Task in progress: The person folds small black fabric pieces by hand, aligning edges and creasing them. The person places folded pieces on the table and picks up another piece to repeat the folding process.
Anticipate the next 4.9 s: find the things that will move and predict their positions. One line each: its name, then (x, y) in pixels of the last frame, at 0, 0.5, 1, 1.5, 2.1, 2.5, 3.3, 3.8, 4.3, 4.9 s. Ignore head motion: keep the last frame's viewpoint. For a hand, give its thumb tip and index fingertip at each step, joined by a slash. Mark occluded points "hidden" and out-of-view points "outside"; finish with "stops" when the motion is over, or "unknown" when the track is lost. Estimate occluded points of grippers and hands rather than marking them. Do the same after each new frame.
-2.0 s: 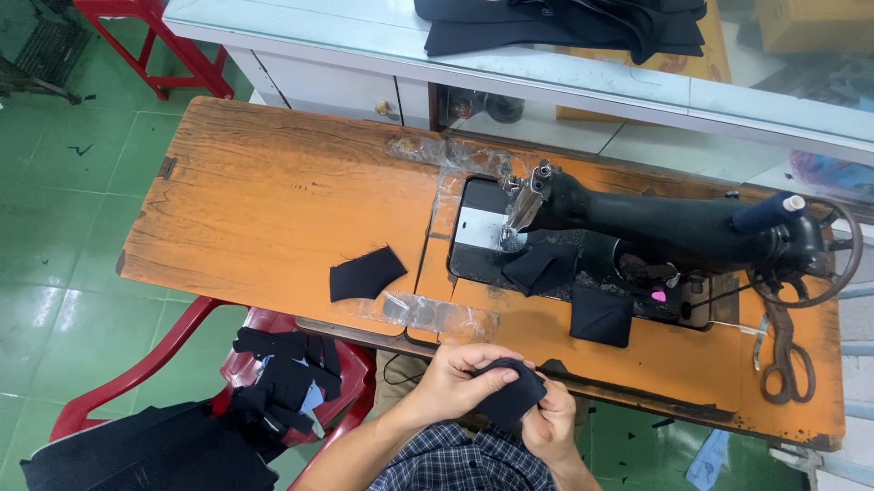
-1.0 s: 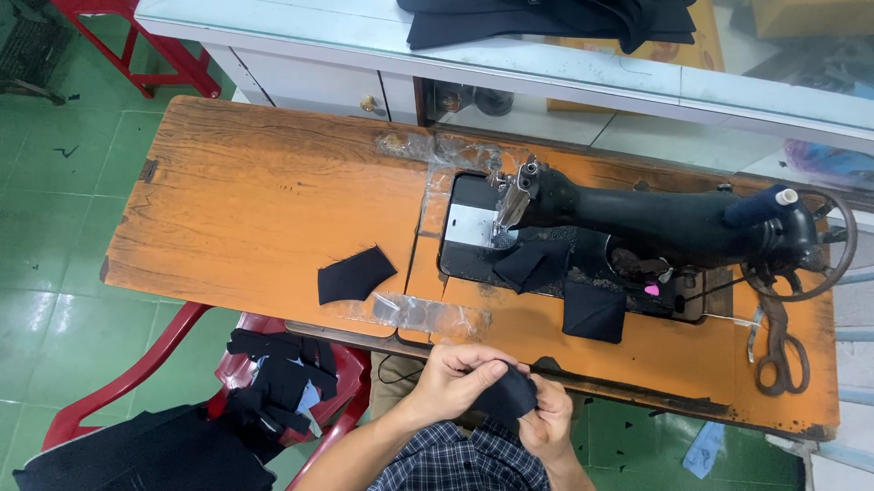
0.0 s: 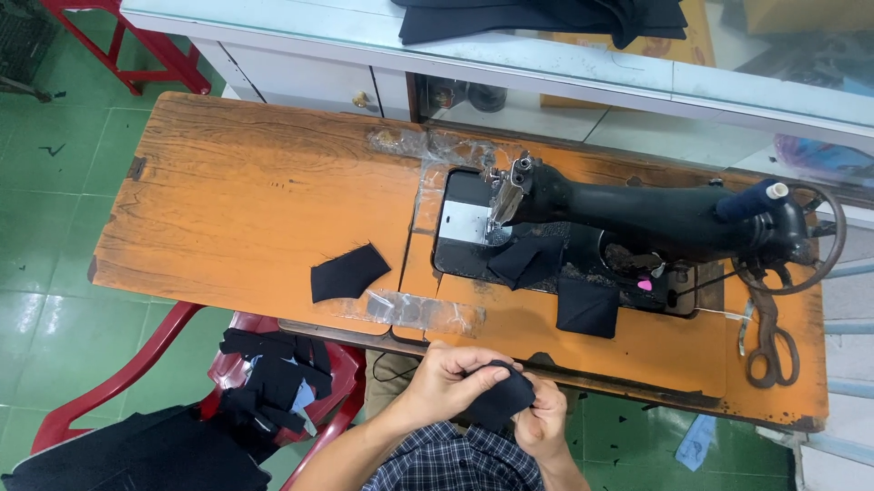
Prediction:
small black fabric piece: (501, 396) (502, 397) (501, 396) (500, 391) (494, 388) (493, 390) (488, 389) (484, 391) stops
left hand: (505, 374)/(515, 363) (505, 375)/(514, 366) (502, 367)/(517, 370) (500, 365)/(513, 363) (495, 363)/(508, 359) (492, 366)/(504, 357) (484, 359)/(499, 355) (478, 361)/(491, 357) stops
right hand: (511, 396)/(507, 404) (505, 392)/(502, 396) (530, 430)/(499, 383) (509, 388)/(499, 387) (516, 417)/(492, 381) (509, 411)/(494, 394) (502, 400)/(487, 379) (501, 408)/(483, 387) (503, 417)/(479, 387) (502, 421)/(486, 396)

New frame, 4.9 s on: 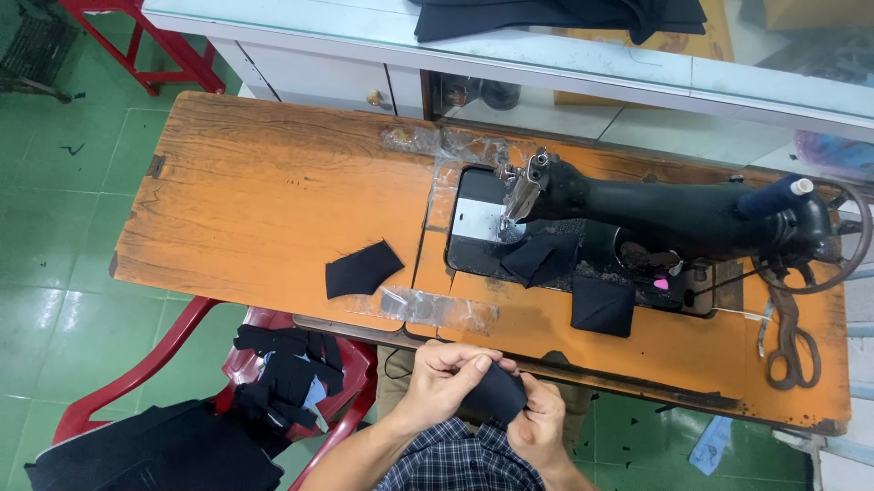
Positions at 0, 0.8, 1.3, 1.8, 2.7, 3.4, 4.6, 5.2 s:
small black fabric piece: (496, 391) (492, 391) (492, 389) (486, 383) (430, 350) (446, 347) (454, 386) (460, 392)
thin metal rod: hidden hidden hidden hidden (466, 358) (521, 313) stops
left hand: (489, 361)/(504, 359) (483, 358)/(498, 358) (485, 357)/(496, 352) (475, 353)/(486, 342) (411, 318)/(422, 314) (441, 349)/(437, 341) (452, 351)/(453, 345) (454, 387)/(464, 357)
right hand: (516, 419)/(499, 394) (507, 402)/(495, 391) (507, 408)/(493, 387) (494, 385)/(485, 378) (484, 356)/(474, 356) (453, 373)/(451, 347) (476, 353)/(464, 347) (474, 353)/(468, 361)

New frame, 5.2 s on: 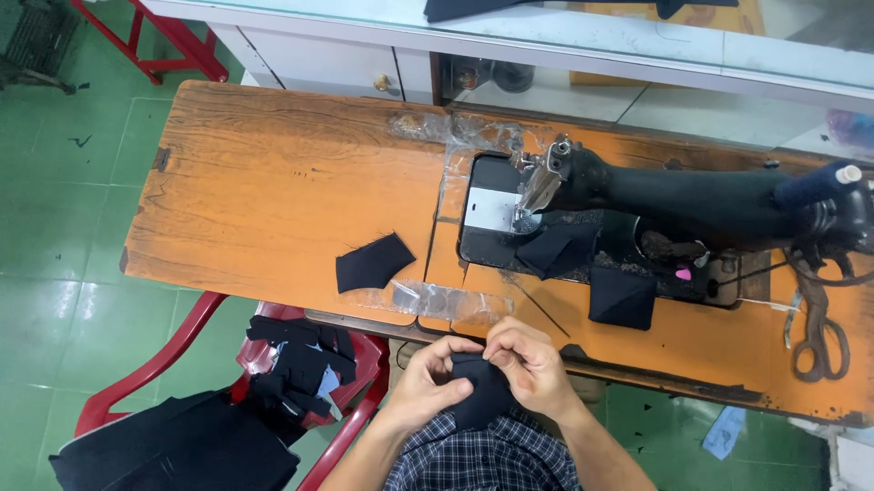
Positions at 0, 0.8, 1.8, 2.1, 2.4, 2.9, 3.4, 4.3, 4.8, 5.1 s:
small black fabric piece: (478, 389) (431, 288) (386, 250) stops
small black fabric piece: (556, 250) (556, 250) (556, 250) (543, 241) (485, 311) (484, 339) (488, 361) (496, 360) (503, 367) (506, 374)
thin metal rod: (538, 306) (538, 306) (589, 276) hidden hidden hidden hidden hidden hidden hidden
left hand: (472, 384)/(480, 353) (411, 289)/(396, 282) (380, 274)/(348, 252) (427, 294)/(413, 268) (452, 307)/(479, 300) (467, 342)/(467, 306) (487, 360)/(496, 320) (497, 353)/(509, 324) (501, 350)/(511, 329) (510, 354)/(519, 336)
right hand: (493, 351)/(486, 358) (537, 415)/(535, 409) (611, 307)/(601, 281) (557, 270)/(537, 246) (500, 340)/(483, 328) (526, 349)/(523, 340) (514, 366)/(515, 368) (510, 370)/(501, 365) (515, 377)/(504, 370) (524, 378)/(515, 371)

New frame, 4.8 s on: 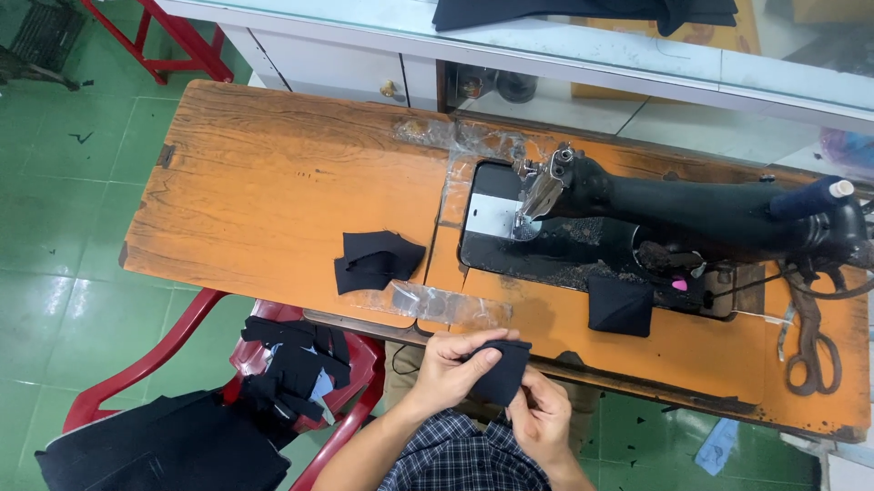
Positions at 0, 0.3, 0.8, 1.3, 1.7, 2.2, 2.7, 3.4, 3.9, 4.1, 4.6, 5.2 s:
left hand: (497, 354)/(507, 333) (506, 358)/(515, 340) (510, 360)/(518, 342) (510, 362)/(516, 344) (514, 363)/(522, 354) (512, 360)/(522, 347) (512, 360)/(518, 344) (513, 358)/(521, 347) (513, 359)/(519, 345) (513, 360)/(519, 348) (511, 357)/(516, 345) (510, 360)/(516, 335)
right hand: (511, 382)/(499, 374) (519, 384)/(510, 376) (519, 386)/(511, 377) (515, 383)/(510, 364) (518, 383)/(512, 374) (516, 382)/(513, 361) (518, 379)/(517, 355) (518, 383)/(517, 361) (518, 381)/(515, 361) (516, 379)/(510, 356) stops

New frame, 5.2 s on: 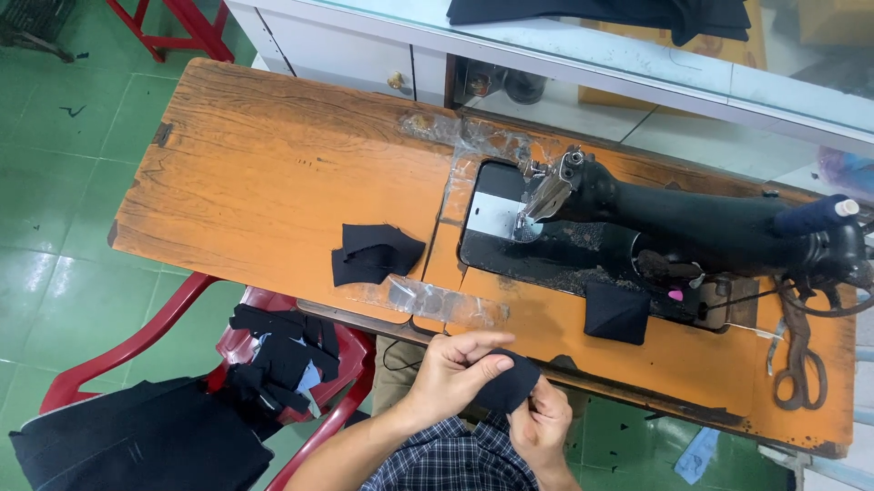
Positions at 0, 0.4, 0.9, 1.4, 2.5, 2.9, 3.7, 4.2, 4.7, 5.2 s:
small black fabric piece: (505, 382) (504, 386) (485, 392) (419, 393) (527, 456) (510, 445) stops
left hand: (508, 362)/(514, 337) (504, 361)/(513, 350) (479, 356)/(491, 358) (401, 368)/(411, 358) (529, 440)/(538, 434) (513, 428)/(519, 423) (508, 419)/(516, 421) stops
right hand: (509, 380)/(503, 360) (506, 385)/(507, 361) (503, 404)/(494, 374) (445, 391)/(450, 414) (531, 450)/(526, 428) (522, 437)/(518, 452) (522, 446)/(509, 434) (519, 438)/(507, 444) (519, 454)/(513, 453) (516, 456)/(505, 433)

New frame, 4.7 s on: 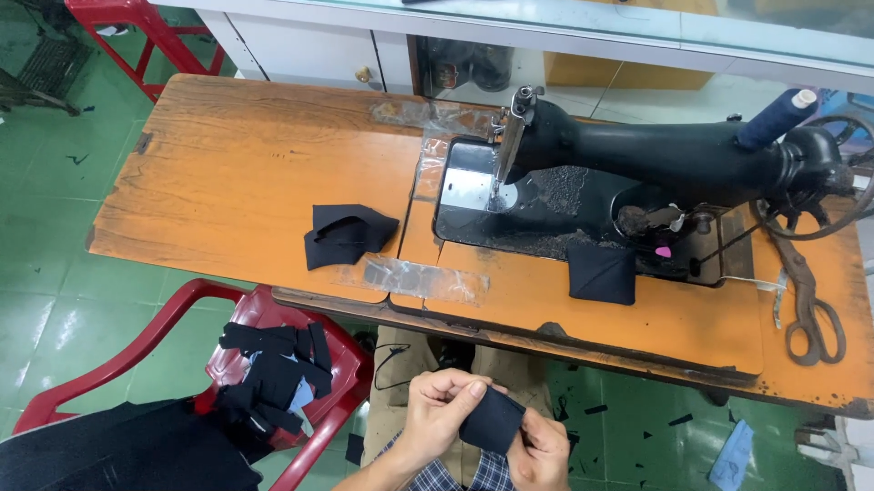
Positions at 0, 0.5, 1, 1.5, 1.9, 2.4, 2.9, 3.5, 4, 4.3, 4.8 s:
small black fabric piece: (492, 419) (493, 418) (491, 418) (490, 418) (490, 420) (493, 421) (500, 410) (507, 409) (508, 417) stops
left hand: (483, 385)/(495, 387) (485, 383)/(497, 386) (481, 387)/(490, 380) (481, 386)/(491, 384) (481, 389)/(488, 380) (482, 388)/(492, 383) (489, 377)/(502, 373) (498, 400)/(501, 375) (508, 410)/(504, 407) (500, 404)/(506, 394) (500, 405)/(507, 397)
right hand: (511, 430)/(508, 437) (507, 430)/(497, 413) (508, 433)/(498, 433) (508, 437)/(498, 426) (506, 429)/(499, 435) (508, 433)/(495, 424) (510, 415)/(500, 403) (510, 422)/(504, 421) (508, 430)/(504, 456) (505, 431)/(501, 459) (505, 433)/(498, 443)

